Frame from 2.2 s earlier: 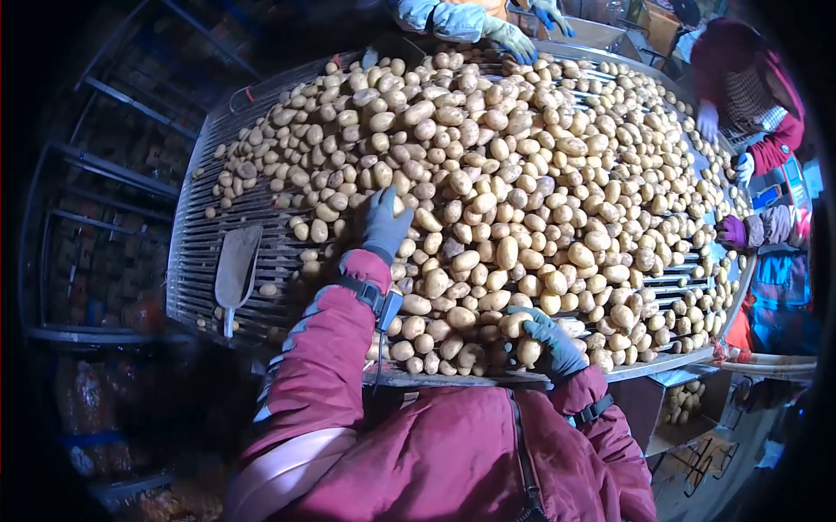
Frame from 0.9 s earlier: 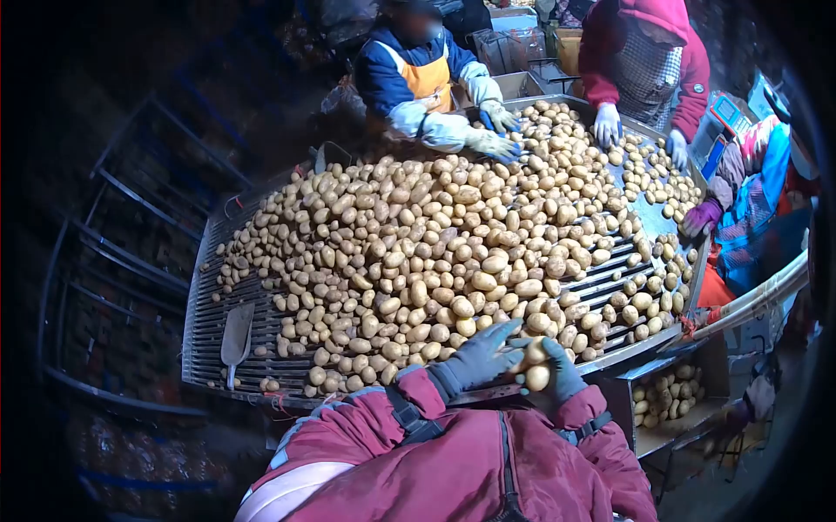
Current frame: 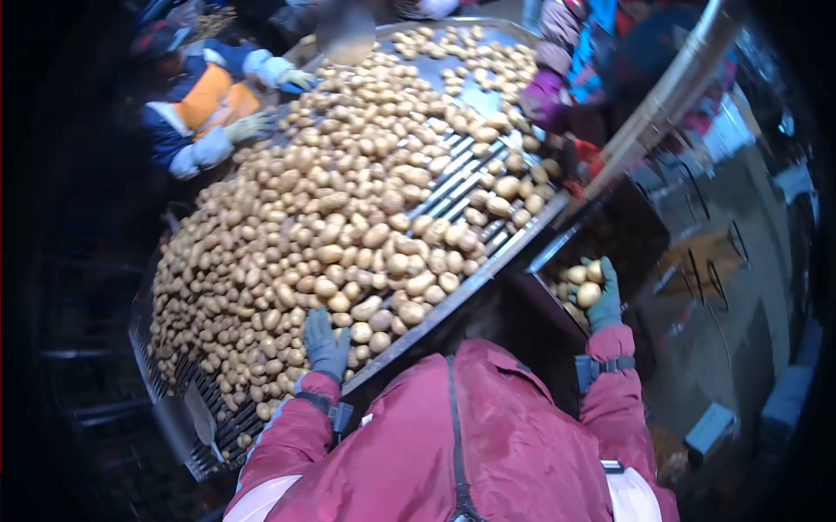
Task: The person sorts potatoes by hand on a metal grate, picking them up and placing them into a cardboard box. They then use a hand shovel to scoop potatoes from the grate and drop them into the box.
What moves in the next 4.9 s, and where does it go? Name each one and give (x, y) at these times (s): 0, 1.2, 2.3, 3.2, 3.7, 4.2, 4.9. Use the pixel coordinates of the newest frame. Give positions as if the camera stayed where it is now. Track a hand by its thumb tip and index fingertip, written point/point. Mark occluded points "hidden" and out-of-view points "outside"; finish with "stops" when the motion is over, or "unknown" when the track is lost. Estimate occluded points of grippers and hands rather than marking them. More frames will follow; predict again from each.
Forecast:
pale blemished potato: hidden hidden (379, 319) (360, 317) (338, 322) hidden hidden
round yellow potato: hidden hidden hidden hidden (391, 228) (430, 312) hidden
left hand: (347, 333)/(323, 310) (349, 334)/(327, 309) (332, 288)/(344, 278) (352, 292)/(371, 302) (325, 308)/(344, 303) (411, 291)/(409, 270) (325, 297)/(324, 286)
right hand: (606, 259)/(585, 261) (373, 264)/(371, 262) (380, 225)/(384, 204) (410, 193)/(416, 179) (379, 220)/(376, 223) (397, 297)/(390, 282) (511, 248)/(504, 243)

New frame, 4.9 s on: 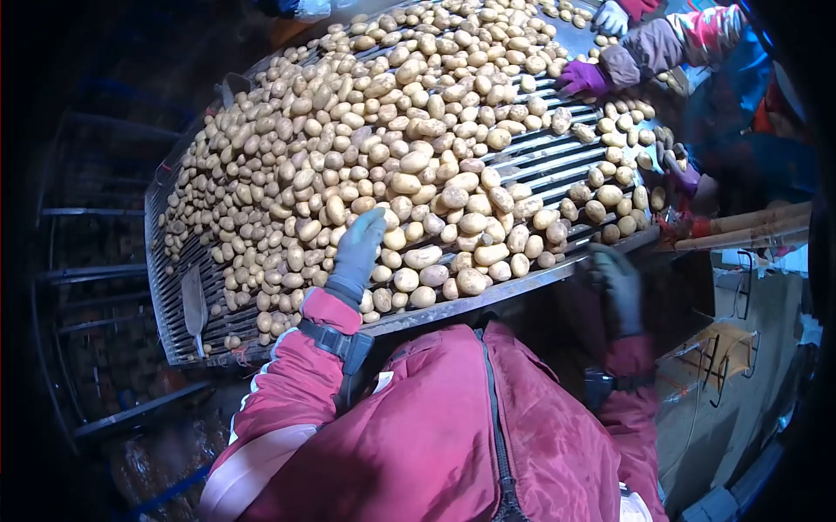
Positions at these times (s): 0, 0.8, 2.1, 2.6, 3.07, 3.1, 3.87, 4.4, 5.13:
left hand: (384, 230)/(385, 216) (377, 246)/(361, 217) (476, 173)/(466, 140) (359, 161)/(338, 157) (467, 190)/(458, 157) (456, 192)/(445, 160) (338, 244)/(310, 230) unknown
right hand: (600, 265)/(595, 256) (410, 307)/(409, 276) (527, 160)/(520, 153) (529, 163)/(515, 163) (477, 152)/(464, 156) (476, 152)/(464, 155) (359, 130)/(364, 116) (374, 171)/(368, 153) (464, 189)/(451, 188)

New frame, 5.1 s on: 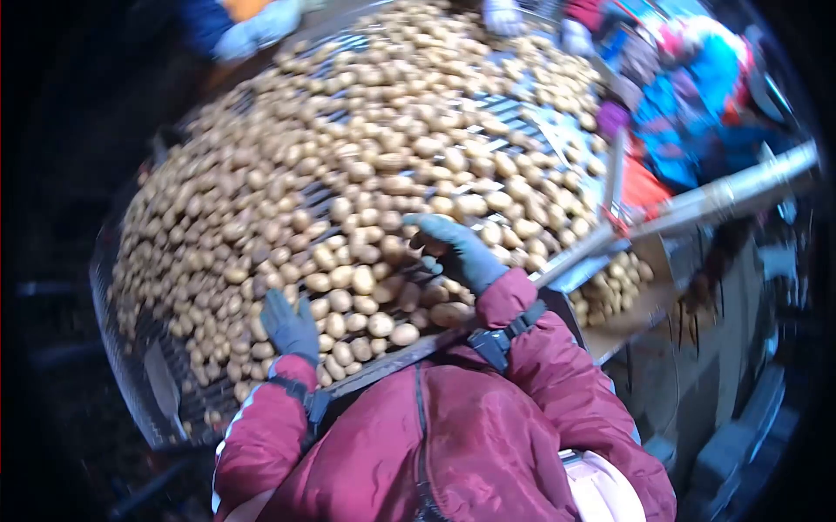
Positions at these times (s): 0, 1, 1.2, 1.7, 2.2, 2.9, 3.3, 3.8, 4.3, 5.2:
left hand: (303, 302)/(274, 291) (298, 298)/(275, 281) (298, 300)/(279, 283) (260, 293)/(243, 282) (277, 210)/(252, 209) (210, 244)/(195, 248) (205, 188)/(206, 202) (277, 147)/(266, 151) (347, 137)/(327, 125) (333, 213)/(305, 196)
right hand: (429, 226)/(414, 226) (608, 399)/(612, 398) (599, 353)/(601, 346) (382, 297)/(377, 294) (425, 249)/(417, 250) (414, 205)/(411, 223) stops

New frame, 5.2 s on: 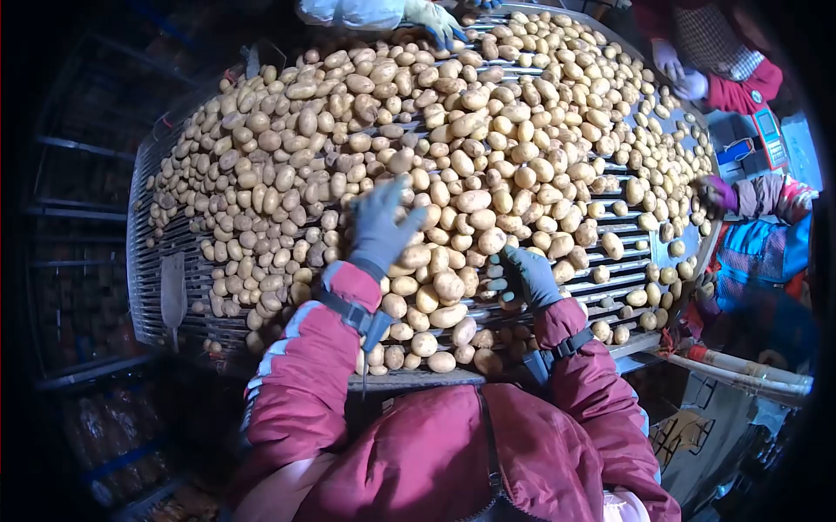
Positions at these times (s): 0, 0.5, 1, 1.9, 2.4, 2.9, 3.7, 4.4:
metal hand scoop: (172, 291) (172, 291) (172, 291) (172, 291) (169, 294) (326, 225) (662, 314) (647, 302)
left hand: (427, 219)/(404, 186) (464, 313)/(464, 269) (376, 330)/(374, 299) (181, 327)/(168, 321) (189, 310)/(192, 309) (328, 309)/(323, 302) (558, 208)/(548, 172) (459, 244)/(448, 220)
right hand: (508, 249)/(496, 260) (498, 265)/(493, 261) outside/(200, 516) (167, 501)/(155, 485) (218, 393)/(213, 376) (322, 333)/(323, 304) (619, 358)/(610, 361) (611, 342)/(597, 345)

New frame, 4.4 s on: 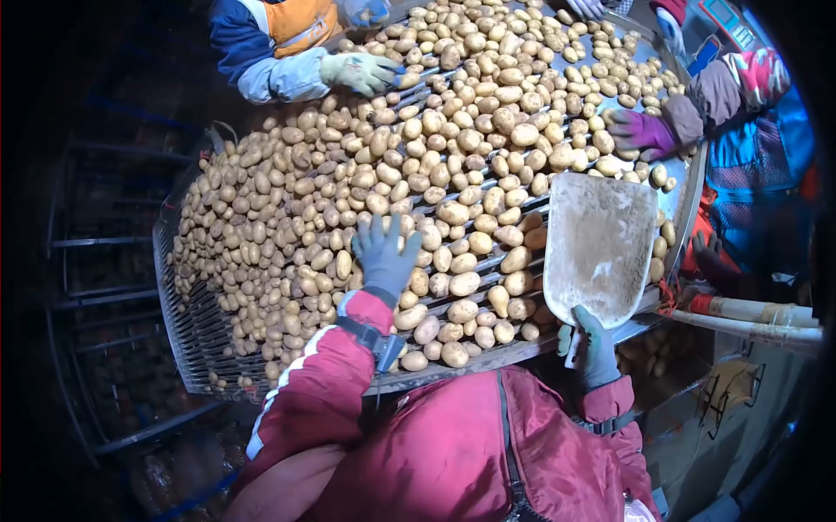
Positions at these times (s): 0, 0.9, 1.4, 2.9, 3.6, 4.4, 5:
metal hand scoop: (598, 253) (595, 271) (552, 286) (564, 289) (564, 286) (563, 285) (584, 269)
small potato: hidden hidden hidden (541, 285) (563, 313) (562, 318) (577, 298)
small potato: hidden hidden hidden hidden (557, 298) (558, 305) (574, 284)
small potato: hidden hidden hidden hidden (563, 282) (569, 292) (590, 274)
left hand: (411, 246)/(397, 228) (530, 259)/(521, 215) (464, 177)/(455, 157) (492, 204)/(490, 194) (497, 174)/(499, 160) (497, 156)/(503, 150) (516, 153)/(506, 131)
right hand: (579, 307)/(566, 314) (576, 329)/(563, 335) (559, 346)/(556, 345) (569, 354)/(564, 351) (575, 348)/(573, 337) (570, 352)/(568, 340) (584, 332)/(581, 327)

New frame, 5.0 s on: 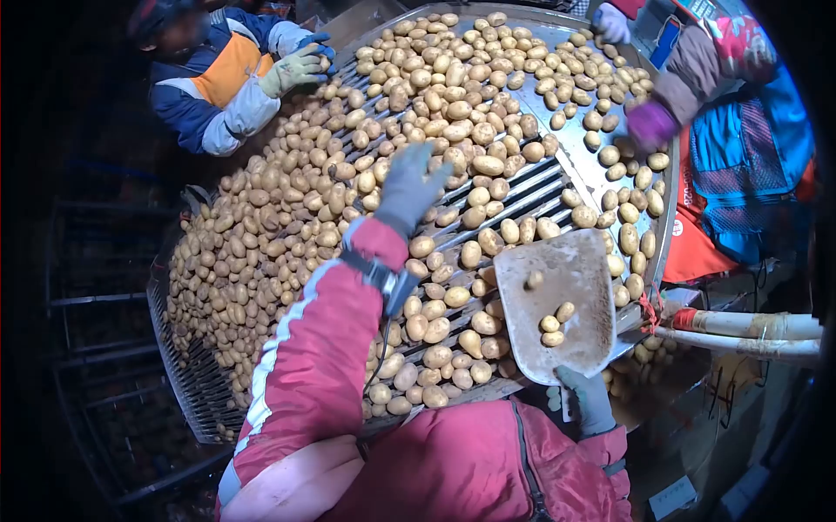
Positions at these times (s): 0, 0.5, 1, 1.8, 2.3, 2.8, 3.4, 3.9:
metal hand scoop: (556, 308) (568, 288) (561, 286) (543, 296) (538, 300) stops
small potato: (553, 338) (559, 321) (553, 318) (541, 326) (537, 331) stops
small potato: (549, 324) (557, 306) (552, 303) (538, 313) (533, 318) (529, 318) (515, 328) (516, 328)
small potato: (564, 312) (574, 293) (569, 292) (553, 300) (547, 305) (544, 305) (539, 307) (541, 312)
small potato: (534, 279) (576, 324) (573, 317) (559, 323) (554, 327) stops
small potato: hidden hidden hidden hidden hidden (530, 296) (527, 319) (528, 319)
left hand: (475, 196)/(464, 171) (508, 245)/(509, 220) (476, 233)/(477, 220) (444, 165)/(442, 140) (440, 159)/(441, 143) (459, 202)/(457, 181) (449, 253)/(442, 229) (419, 190)/(416, 174)
right hand: (561, 372)/(559, 365) (569, 357)/(566, 349) (564, 353)/(562, 347) (553, 357)/(550, 358) (549, 359)/(547, 356) stops

